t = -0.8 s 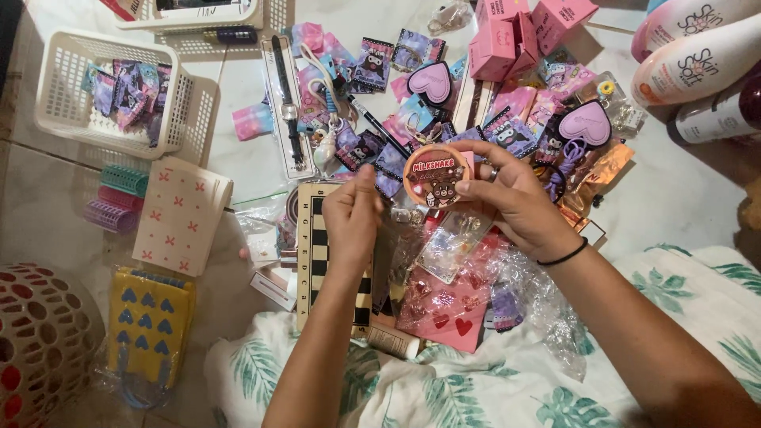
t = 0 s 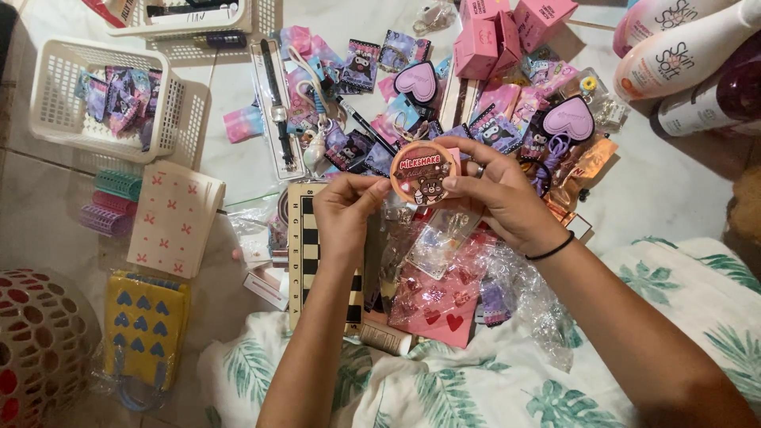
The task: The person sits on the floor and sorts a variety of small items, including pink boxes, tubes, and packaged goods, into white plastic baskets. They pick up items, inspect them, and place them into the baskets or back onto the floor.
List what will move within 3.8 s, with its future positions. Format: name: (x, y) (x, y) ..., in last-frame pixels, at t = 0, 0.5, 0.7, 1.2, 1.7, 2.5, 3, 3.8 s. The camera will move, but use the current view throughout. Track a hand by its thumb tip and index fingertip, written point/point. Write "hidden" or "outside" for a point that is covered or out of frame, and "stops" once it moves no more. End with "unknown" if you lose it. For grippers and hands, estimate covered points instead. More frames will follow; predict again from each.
round peach Milkshake compact: (424, 174) (421, 179) (420, 180) (377, 168) (374, 166) (365, 178) (365, 185) (224, 41)
shiny copper foil packet: (584, 171) (584, 171) (584, 171) (584, 171) (584, 171) (584, 171) (606, 161) (408, 149)
purple cartoon sachet: (497, 131) (497, 131) (497, 131) (497, 131) (520, 121) (506, 117) (506, 117) hidden
left hand: (384, 183)/(381, 181) (406, 181)/(407, 168) (410, 182)/(411, 169) (370, 166)/(369, 157) (368, 163)/(365, 157) (356, 174)/(360, 164) (355, 181)/(363, 175) (194, 45)/(212, 47)
right hand: (447, 181)/(436, 145) (445, 188)/(433, 146) (442, 188)/(432, 141) (523, 130)/(524, 107) (437, 163)/(433, 131) (598, 145)/(622, 137) (622, 122)/(635, 125) (415, 89)/(421, 79)

